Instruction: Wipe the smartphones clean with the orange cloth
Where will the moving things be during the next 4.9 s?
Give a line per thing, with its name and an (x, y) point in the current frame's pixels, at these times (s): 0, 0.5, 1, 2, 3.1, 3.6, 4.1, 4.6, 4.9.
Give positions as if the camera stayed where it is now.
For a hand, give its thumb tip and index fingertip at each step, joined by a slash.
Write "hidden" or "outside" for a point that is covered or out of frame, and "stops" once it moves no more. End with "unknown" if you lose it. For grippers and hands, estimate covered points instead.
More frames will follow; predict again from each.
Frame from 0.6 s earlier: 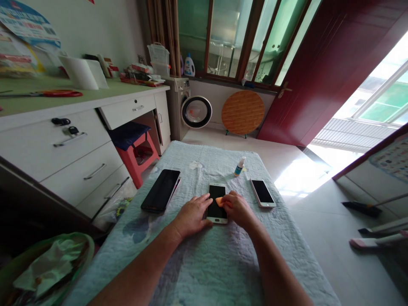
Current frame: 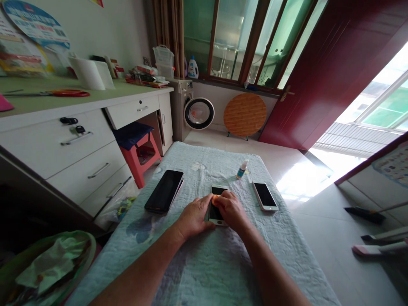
small orange cloth: (215, 200) (221, 198) (220, 185) (218, 185) (218, 183) (218, 184) (217, 184) (219, 184) (221, 185)
left hand: (215, 227)/(216, 197) (215, 227)/(217, 203) (215, 226)/(217, 204) (215, 227)/(218, 204) (218, 227)/(217, 207) stops
right hand: (217, 202)/(214, 207) (225, 202)/(221, 201) (221, 186)/(219, 190) (220, 188)/(217, 191) (220, 185)/(219, 186) (219, 185)/(217, 185) (220, 184)/(216, 184) (222, 184)/(218, 185) (213, 185)/(211, 187)

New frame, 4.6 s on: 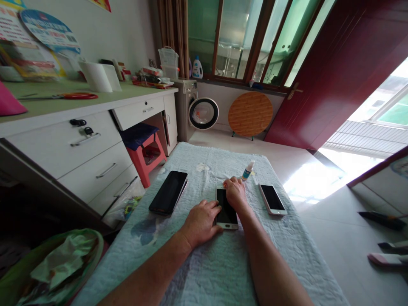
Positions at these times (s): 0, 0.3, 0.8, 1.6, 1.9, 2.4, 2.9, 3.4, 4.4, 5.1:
small orange cloth: (224, 185) (226, 186) (228, 187) (241, 216) (235, 204) (236, 205) (243, 229) (247, 239) (228, 186) (216, 186)
right hand: (227, 185)/(223, 186) (218, 186)/(216, 188) (229, 185)/(226, 187) (236, 202)/(235, 202) (235, 189)/(234, 191) (234, 190)/(233, 191) (236, 210)/(235, 212) (239, 220)/(236, 223) (229, 185)/(226, 186) (217, 187)/(212, 187)

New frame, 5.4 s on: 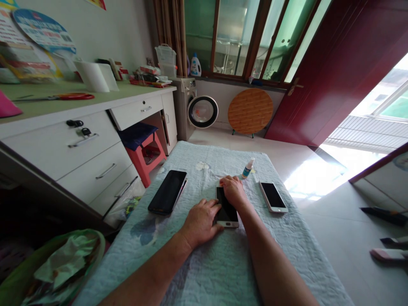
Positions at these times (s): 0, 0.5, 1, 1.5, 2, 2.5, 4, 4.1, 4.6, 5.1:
small orange cloth: (221, 184) (234, 184) (224, 186) (219, 196) (218, 188) (217, 190) (215, 190) (215, 190) (215, 193) (216, 198)
right hand: (223, 184)/(218, 185) (236, 183)/(232, 184) (224, 185)/(221, 188) (220, 193)/(215, 197) (219, 187)/(215, 188) (217, 187)/(213, 191) (216, 187)/(213, 190) (216, 188)/(213, 191) (215, 192)/(214, 196) (215, 199)/(213, 202)

